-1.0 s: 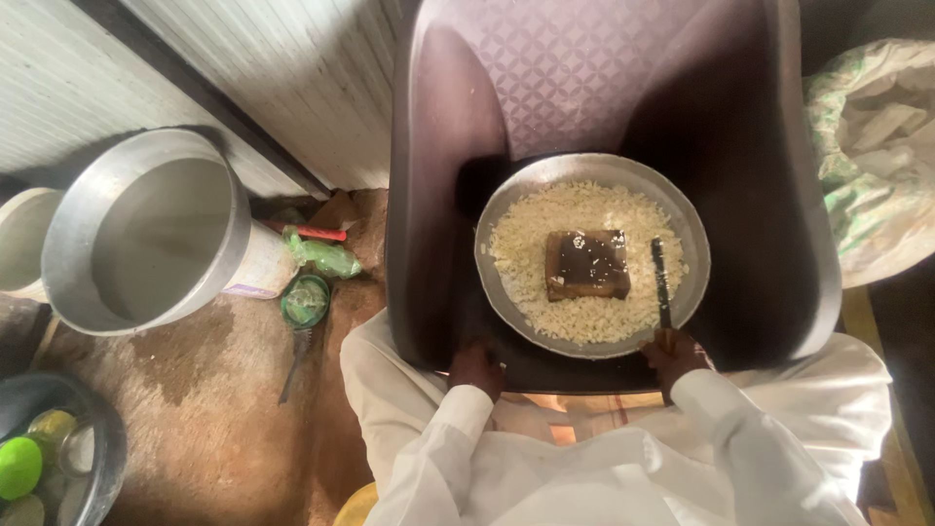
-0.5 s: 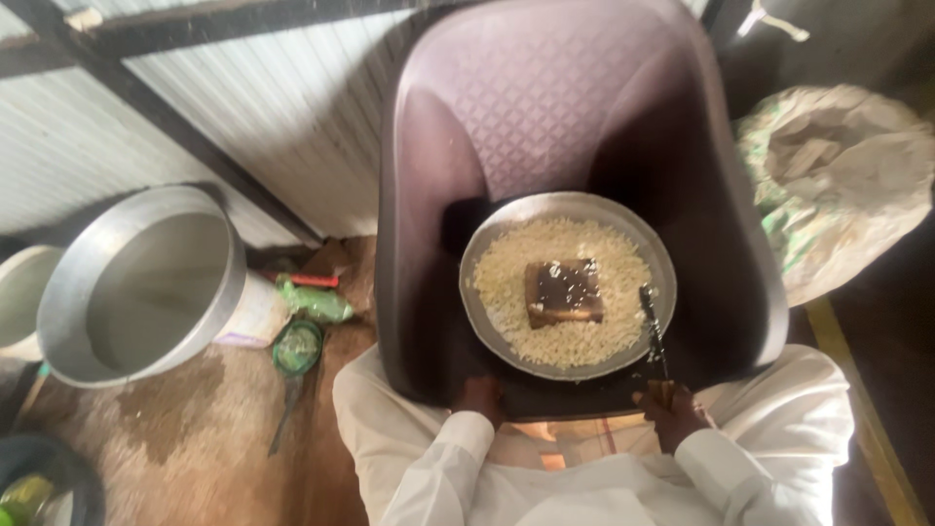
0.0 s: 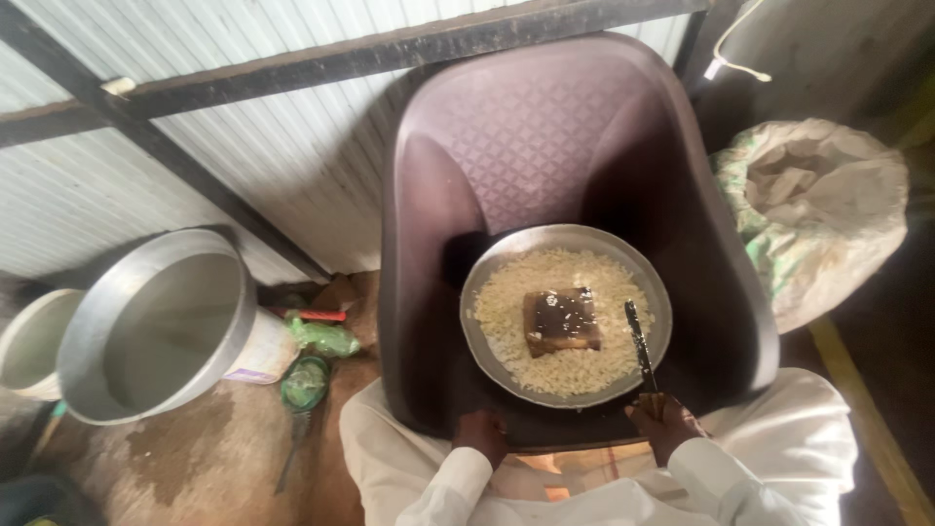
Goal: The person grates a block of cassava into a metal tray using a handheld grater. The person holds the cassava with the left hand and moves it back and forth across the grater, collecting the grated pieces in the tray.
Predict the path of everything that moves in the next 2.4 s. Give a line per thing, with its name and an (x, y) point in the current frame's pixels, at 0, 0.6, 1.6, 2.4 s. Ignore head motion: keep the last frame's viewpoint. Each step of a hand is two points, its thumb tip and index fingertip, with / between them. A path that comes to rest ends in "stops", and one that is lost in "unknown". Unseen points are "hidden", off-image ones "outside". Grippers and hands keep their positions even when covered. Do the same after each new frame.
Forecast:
black-bladed knife: (643, 359) (600, 343) (611, 365) (597, 324)
left hand: (497, 434)/(504, 429) (551, 329)/(550, 317) (513, 371)/(514, 363) (500, 388)/(503, 377)
right hand: (627, 408)/(639, 414) (595, 384)/(601, 391) (623, 412)/(639, 406) (593, 352)/(598, 360)

